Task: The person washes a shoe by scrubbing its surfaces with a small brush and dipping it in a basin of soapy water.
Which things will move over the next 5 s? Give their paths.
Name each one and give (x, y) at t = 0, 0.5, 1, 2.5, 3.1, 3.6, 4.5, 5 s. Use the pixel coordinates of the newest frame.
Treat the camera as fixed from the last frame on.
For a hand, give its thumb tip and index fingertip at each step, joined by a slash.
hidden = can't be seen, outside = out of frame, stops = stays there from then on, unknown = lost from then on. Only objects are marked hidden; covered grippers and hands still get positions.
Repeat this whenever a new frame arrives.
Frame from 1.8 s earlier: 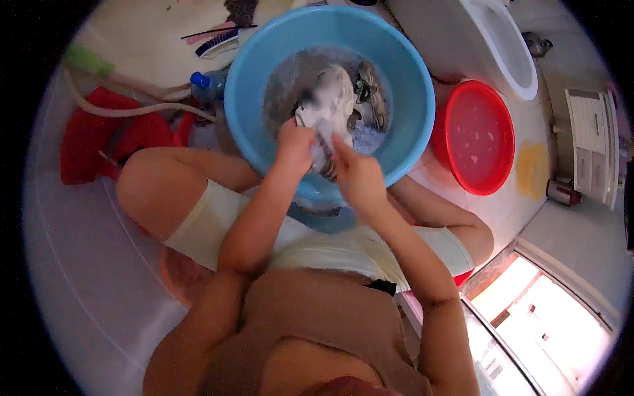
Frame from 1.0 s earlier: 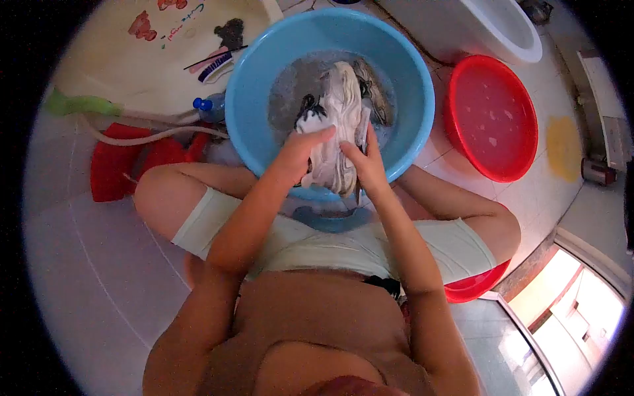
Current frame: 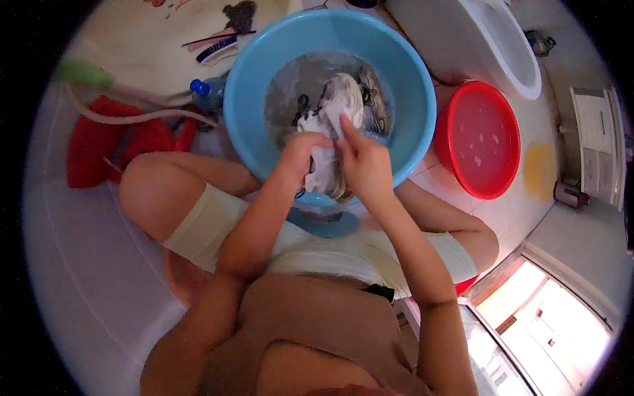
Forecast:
white sneaker with dark laces: (329, 127) (332, 133) (335, 140) (323, 123) (325, 128) (332, 137) (346, 115) (330, 104)
small white scrub brush: (337, 119) (350, 108) (354, 100) (335, 115) (330, 125) (350, 103) (319, 120) (309, 124)
left hand: (327, 138)/(334, 131) (331, 140)/(339, 130) (334, 143)/(342, 136) (323, 146)/(323, 124) (321, 151)/(323, 132) (325, 127)/(333, 118) (274, 115)/(336, 112) (254, 110)/(320, 96)
right hand: (344, 133)/(347, 111) (351, 124)/(356, 104) (356, 114)/(362, 95) (343, 143)/(344, 120) (333, 149)/(338, 131) (350, 125)/(361, 104) (329, 146)/(330, 121) (331, 155)/(324, 130)

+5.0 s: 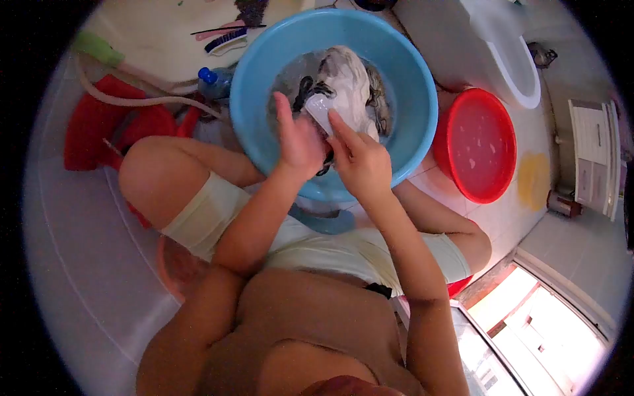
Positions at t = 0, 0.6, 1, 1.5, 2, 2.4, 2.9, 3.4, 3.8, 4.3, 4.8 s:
white sneaker with dark laces: (344, 97) (347, 97) (368, 113) (381, 134) (393, 130) (381, 147) (377, 145) (373, 142) (377, 134) (377, 113) (376, 110)
small white scrub brush: (322, 114) (399, 154) (393, 130) (405, 140) (376, 137) (384, 128) (378, 133) (397, 141) (409, 138) (372, 131) (367, 105)
left hand: (271, 95)/(333, 90) (291, 89)/(341, 86) (354, 108)/(362, 103) (375, 143)/(373, 125) (376, 159)/(379, 132) (377, 156)/(379, 132) (372, 159)/(376, 133) (385, 133)/(379, 120) (364, 173)/(372, 134) (370, 154)/(370, 127) (360, 170)/(366, 136)
right hand: (341, 146)/(337, 121) (396, 174)/(407, 153) (371, 141)/(376, 130) (425, 137)/(410, 152) (401, 132)/(391, 149) (407, 129)/(394, 146) (402, 132)/(394, 149) (384, 151)/(386, 142) (405, 155)/(409, 137) (378, 156)/(382, 127) (375, 131)/(378, 106)

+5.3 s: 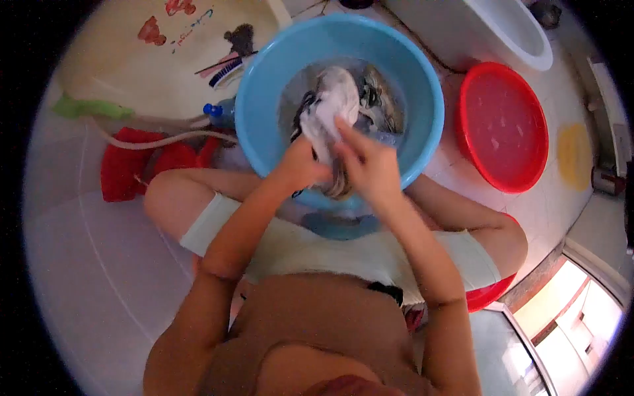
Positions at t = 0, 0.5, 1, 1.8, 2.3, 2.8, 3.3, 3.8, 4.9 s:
white sneaker with dark laces: (329, 119) (338, 127) (329, 128) (325, 131) (349, 135) (339, 135) (343, 116) (343, 123) (334, 143)
small white scrub brush: (331, 117) (377, 119) (346, 121) (338, 110) (370, 172) (396, 129) (323, 143) (336, 122) (354, 118)
left hand: (333, 171)/(337, 128) (324, 125)/(339, 119) (319, 143)/(330, 125) (320, 154)/(321, 139) (333, 166)/(341, 142) (333, 158)/(333, 136) (336, 153)/(334, 128) (333, 158)/(332, 137) (323, 157)/(329, 138)
right hand: (336, 143)/(337, 117) (379, 129)/(381, 109) (350, 143)/(354, 119) (345, 131)/(347, 108) (385, 123)/(369, 119) (399, 143)/(406, 122) (342, 161)/(338, 126) (343, 156)/(348, 118) (359, 147)/(361, 117)

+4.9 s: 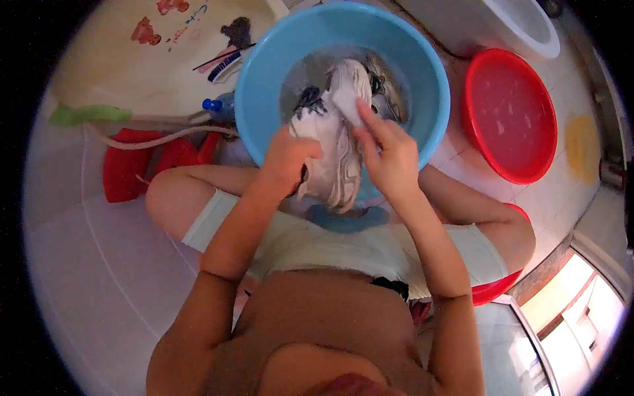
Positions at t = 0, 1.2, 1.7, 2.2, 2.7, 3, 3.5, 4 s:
white sneaker with dark laces: (330, 133) (348, 132) (343, 104) (335, 110) (356, 118) (361, 121) (365, 113) (359, 121)
small white scrub brush: (350, 107) (408, 99) (363, 132) (399, 69) (432, 115) (439, 130) stops
left hand: (319, 148)/(325, 128) (329, 164)/(339, 137) (334, 149)/(337, 133) (337, 148)/(338, 142) (312, 133)/(327, 125) (332, 138)/(338, 123) (347, 131)/(339, 119) (345, 131)/(346, 117)
right hand: (356, 136)/(356, 106) (391, 112)/(374, 106) (369, 157)/(374, 124) (387, 84)/(423, 60) (400, 111)/(402, 111) (408, 120)/(406, 123) (415, 118)/(413, 115) (411, 120)/(410, 118)

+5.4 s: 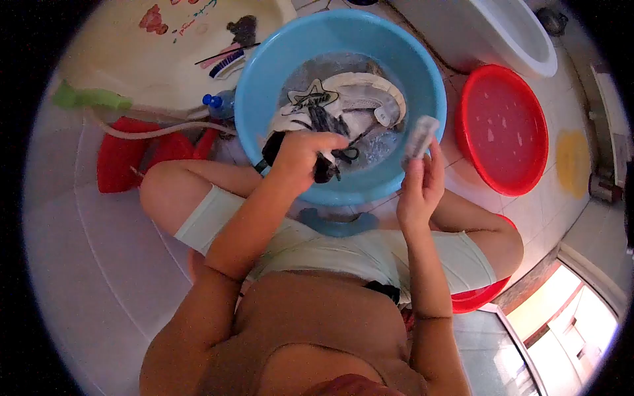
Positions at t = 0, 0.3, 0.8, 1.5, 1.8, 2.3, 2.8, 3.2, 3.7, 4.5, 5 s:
white sneaker with dark laces: (332, 114) (321, 115) (314, 111) (334, 113) (322, 115) (316, 115) (301, 118) (303, 114) (335, 107) (331, 105) (328, 111)
small white scrub brush: (420, 142) (369, 144) (348, 129) (371, 108) (363, 112) (372, 100) (391, 110) (394, 109) (397, 96) (393, 87) (440, 109)
left hand: (343, 137)/(347, 129) (335, 150)/(332, 144) (325, 149)/(324, 146) (319, 144)/(323, 135) (329, 166)/(330, 154) (321, 171)/(322, 158) (307, 160)/(308, 152) (301, 153)/(302, 153) (321, 143)/(316, 130) (327, 154)/(327, 152) (327, 145)/(328, 138)
right hand: (412, 159)/(426, 134) (378, 168)/(389, 134) (356, 160)/(365, 124) (364, 132)/(384, 105) (364, 144)/(379, 108) (378, 132)/(392, 96) (398, 127)/(402, 100) (396, 127)/(405, 105) (390, 118)/(407, 97) (393, 108)/(407, 87) (414, 113)/(422, 102)

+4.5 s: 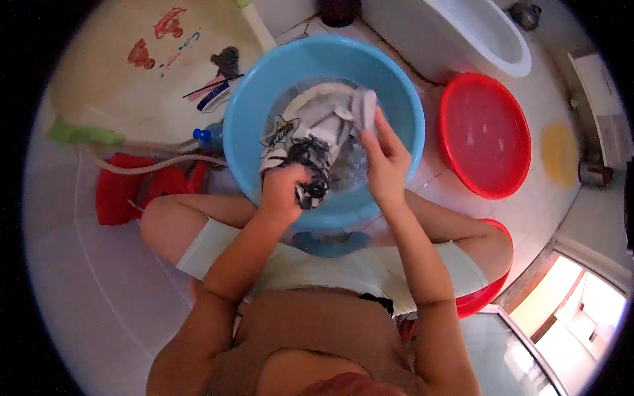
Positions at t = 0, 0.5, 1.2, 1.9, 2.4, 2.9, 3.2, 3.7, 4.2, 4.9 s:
white sneaker with dark laces: (309, 137) (307, 142) (318, 156) (325, 134) (300, 130) (290, 131) (297, 136) (299, 131) (297, 129) (309, 144)
small white scrub brush: (366, 113) (412, 128) (383, 134) (302, 136) (297, 133) (295, 131) (295, 133) (290, 134) (284, 148) (348, 110)
left hand: (309, 182)/(309, 181) (308, 174)/(309, 168) (301, 154)/(298, 145) (295, 155)/(303, 141) (289, 154)/(295, 140) (286, 159)/(287, 142) (287, 163)/(294, 150) (281, 161)/(289, 144) (277, 160)/(283, 144) (285, 162)/(291, 147)
right hand: (367, 133)/(378, 111) (386, 135)/(394, 123) (375, 141)/(386, 130) (308, 155)/(306, 133) (301, 155)/(299, 135) (303, 158)/(301, 138) (300, 154)/(298, 134) (293, 157)/(290, 137) (293, 164)/(293, 143) (337, 124)/(355, 106)

